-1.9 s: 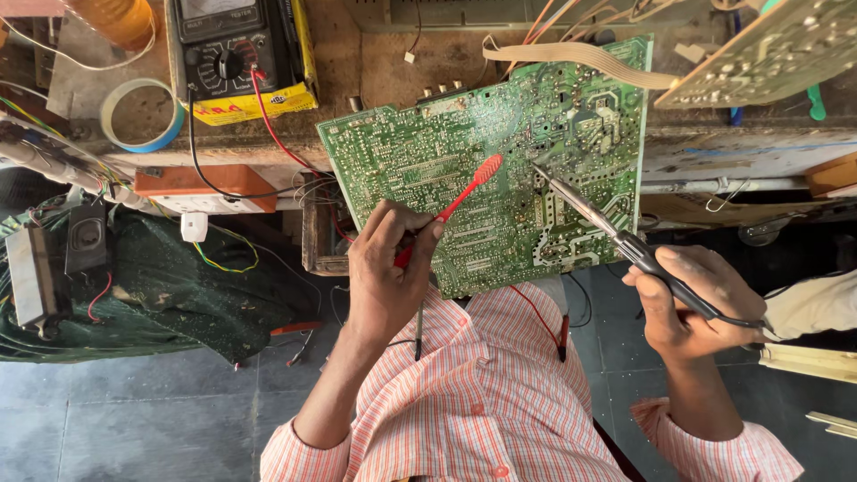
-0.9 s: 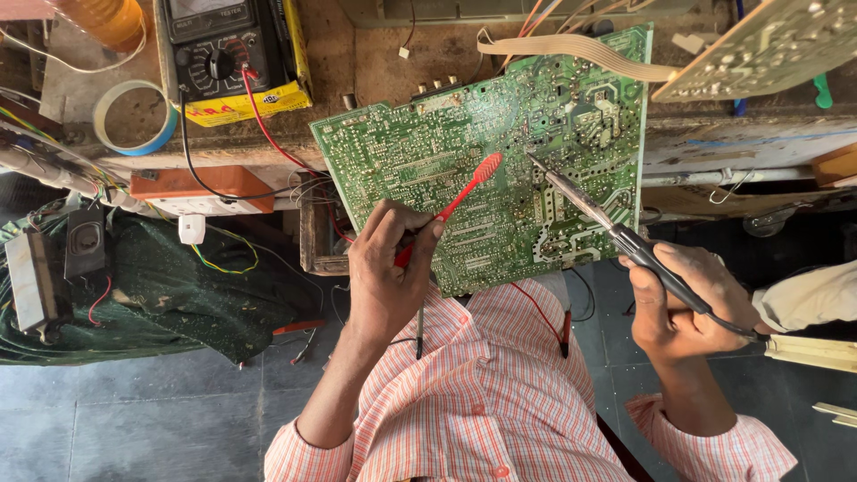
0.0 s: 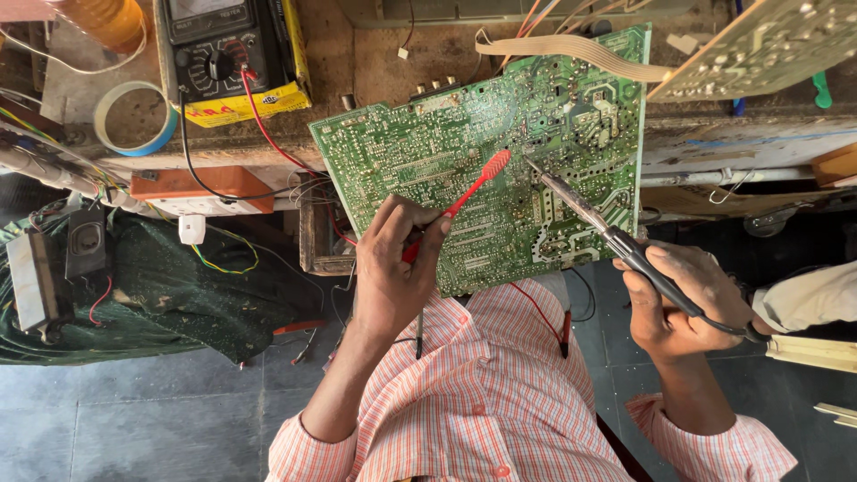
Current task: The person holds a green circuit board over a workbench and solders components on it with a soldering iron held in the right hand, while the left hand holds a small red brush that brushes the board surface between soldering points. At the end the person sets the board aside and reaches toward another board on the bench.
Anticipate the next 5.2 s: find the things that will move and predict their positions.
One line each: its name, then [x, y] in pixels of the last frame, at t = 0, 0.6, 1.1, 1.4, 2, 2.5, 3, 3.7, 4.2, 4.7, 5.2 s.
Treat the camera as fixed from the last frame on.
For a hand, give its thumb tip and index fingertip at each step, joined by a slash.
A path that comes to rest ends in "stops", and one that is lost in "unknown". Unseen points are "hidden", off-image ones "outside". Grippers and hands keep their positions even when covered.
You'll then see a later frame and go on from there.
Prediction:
red toothbrush: [458, 204] [568, 230] [790, 265] outside outside outside [834, 204] [846, 182] outside outside [767, 174]
soldering iron: [617, 240] [794, 320] outside outside outside outside outside outside outside outside outside
left hand: [446, 220]/[436, 220] [534, 259]/[521, 257] [742, 301]/[748, 295] outside outside [843, 231]/[825, 238] [797, 231]/[780, 234] [811, 219]/[790, 219] outside/[834, 190] [840, 237]/[832, 223] [722, 222]/[707, 233]
right hand: [634, 265]/[662, 249] [817, 363]/outside outside outside outside outside outside outside outside outside outside

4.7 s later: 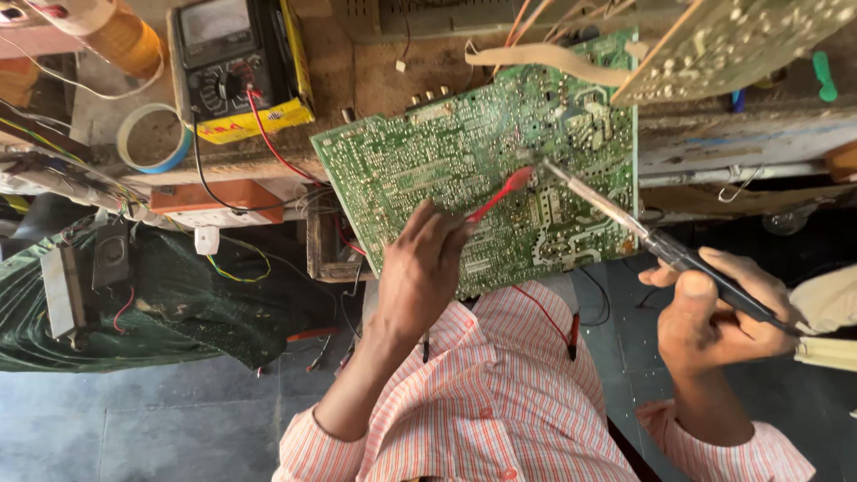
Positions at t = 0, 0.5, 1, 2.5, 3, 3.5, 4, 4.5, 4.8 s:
red toothbrush: [479, 213] [407, 195] [439, 192] [143, 209] [97, 209] [100, 226] [321, 253] [187, 216] [166, 215]
soldering iron: [656, 242] [592, 245] [577, 252] [637, 72] [700, 37] outside outside [717, 24] [673, 12]
left hand: [453, 219]/[453, 213] [393, 214]/[386, 218] [427, 209]/[418, 207] [130, 246]/[141, 243] [82, 252]/[97, 247] [114, 249]/[93, 246] [297, 264]/[297, 264] [185, 243]/[166, 255] [159, 244]/[137, 255]
right hand: [695, 278]/[706, 258] [608, 275]/[640, 250] [584, 288]/[620, 274] outside/[724, 51] outside/[822, 19] outside outside outside outside

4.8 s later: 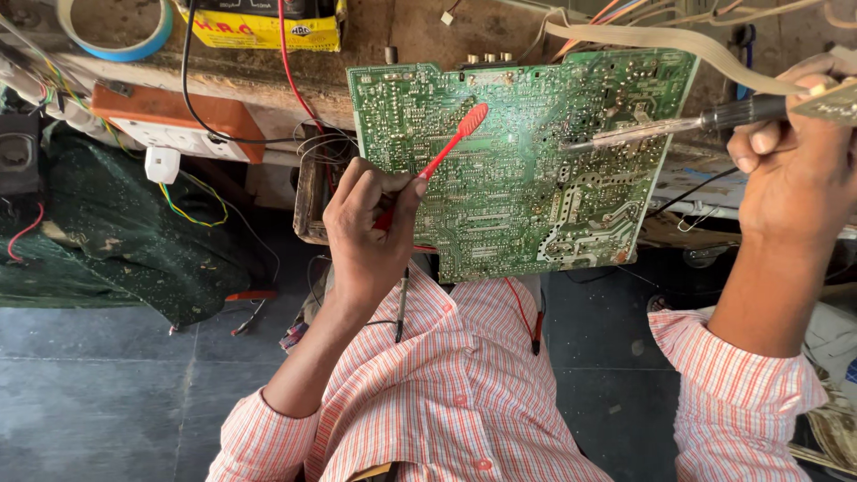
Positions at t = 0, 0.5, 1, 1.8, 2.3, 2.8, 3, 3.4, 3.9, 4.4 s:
red toothbrush: [434, 165] [438, 170] [521, 201] [440, 185] [445, 193] [461, 196] [466, 195] [475, 195] [571, 182] [580, 229]
soldering iron: [719, 118] [722, 97] [741, 100] [757, 178] [695, 269] [680, 269] [681, 268] [676, 267] [676, 267] [737, 280]
left hand: [420, 182]/[407, 186] [430, 184]/[415, 190] [501, 208]/[492, 207] [431, 201]/[418, 209] [436, 209]/[424, 215] [449, 211]/[441, 215] [455, 210]/[446, 216] [467, 206]/[457, 210] [545, 209]/[536, 209] [557, 229]/[557, 228]
right hand: [801, 99]/[788, 123] [809, 69]/[784, 90] [821, 68]/[806, 84] [853, 169]/[827, 185] [720, 307]/[747, 285] [685, 308]/[715, 288] [686, 307]/[717, 290] [681, 304]/[714, 288] [681, 304]/[713, 286] [771, 317]/[792, 294]

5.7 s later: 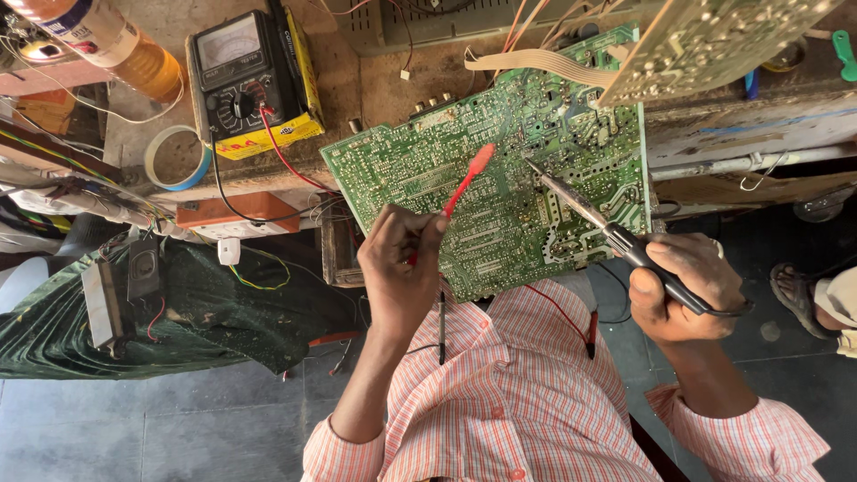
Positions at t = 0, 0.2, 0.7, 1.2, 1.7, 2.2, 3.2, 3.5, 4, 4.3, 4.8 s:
red toothbrush: [451, 204] [486, 198] [437, 201] [427, 201] [423, 204] [421, 203] [450, 206] [476, 195] [508, 228] [379, 206] [318, 218]
soldering iron: [620, 238] [630, 245] [637, 238] [616, 237] [635, 238] [614, 241] [611, 242] [616, 241] [721, 233] [694, 203] [664, 178]
left hand: [453, 219]/[447, 227] [473, 221]/[462, 233] [435, 222]/[430, 231] [416, 221]/[410, 232] [414, 222]/[408, 232] [414, 222]/[408, 230] [444, 220]/[437, 227] [467, 213]/[459, 217] [478, 233]/[474, 240] [379, 229]/[378, 232] [316, 240]/[319, 242]
right hand: [636, 278]/[670, 250] [650, 277]/[677, 248] [663, 276]/[690, 240] [635, 278]/[659, 241] [657, 280]/[683, 246] [632, 278]/[659, 253] [626, 277]/[657, 254] [632, 272]/[660, 244] [779, 261]/[793, 232] [756, 221]/[741, 216] [722, 184]/[706, 192]

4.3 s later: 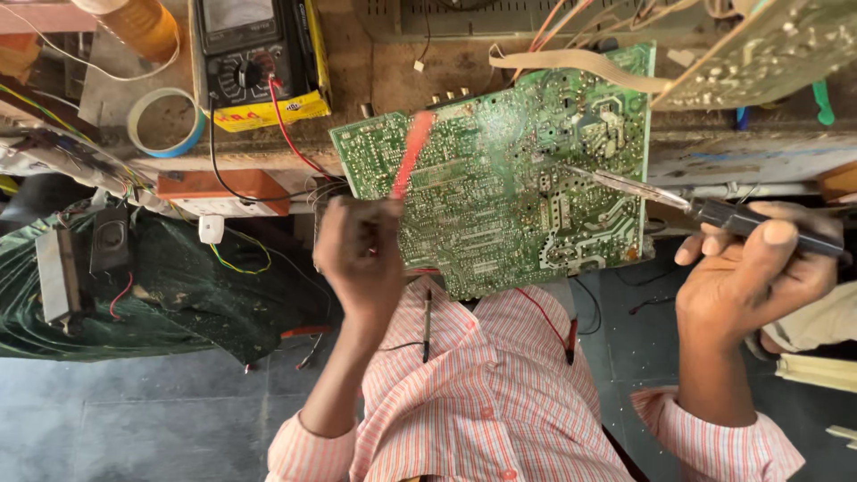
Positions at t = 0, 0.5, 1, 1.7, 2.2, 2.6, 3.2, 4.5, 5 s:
red toothbrush: [399, 187] [330, 196] [334, 198] [336, 198] [381, 214] [443, 208] [505, 188] [321, 189] [330, 189]
soldering iron: [710, 213] [681, 188] [672, 184] [695, 189] [658, 201] [643, 229] [651, 235] [679, 150] [679, 150]
left hand: [396, 212]/[396, 215] [325, 219]/[327, 221] [328, 221]/[329, 225] [330, 220]/[334, 225] [375, 225]/[363, 232] [434, 225]/[426, 229] [497, 206]/[486, 208] [319, 209]/[325, 213] [325, 210]/[328, 213]
right hand: [772, 234]/[753, 230] [740, 197]/[720, 205] [733, 191]/[719, 196] [764, 188]/[750, 189] [717, 219]/[705, 216] [678, 259]/[698, 232] [677, 266]/[706, 242] [756, 132]/[728, 160] [754, 134]/[725, 163]

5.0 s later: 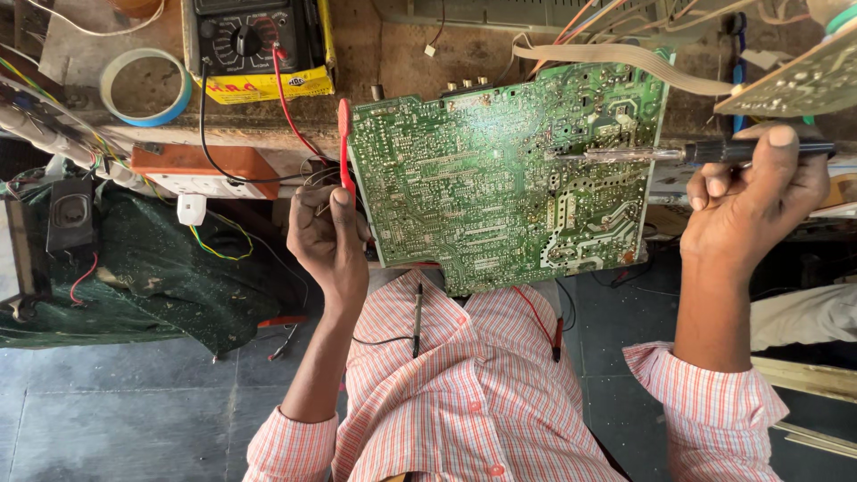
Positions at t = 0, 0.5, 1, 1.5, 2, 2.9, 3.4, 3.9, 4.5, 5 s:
red toothbrush: [345, 170] [348, 170] [354, 171] [357, 169] [358, 168] [480, 177] [507, 186] [545, 189] [444, 170] [438, 183]
soldering iron: [700, 153] [722, 156] [694, 180] [693, 178] [693, 184] [694, 183] [698, 183] [780, 180] [750, 192] outside
left hand: [339, 193]/[341, 196] [344, 191]/[345, 197] [350, 192]/[351, 196] [353, 192]/[355, 194] [354, 192]/[355, 195] [461, 199]/[454, 204] [496, 207]/[491, 208] [537, 210]/[530, 214] [448, 192]/[439, 199] [427, 207]/[417, 212]
right hand: [778, 141]/[744, 168] [811, 152]/[797, 157] [765, 189]/[731, 195] [763, 189]/[729, 197] [758, 193]/[738, 193] [758, 191]/[739, 191] [765, 189]/[742, 192] [846, 208]/[805, 202] [797, 214]/[777, 213] outside

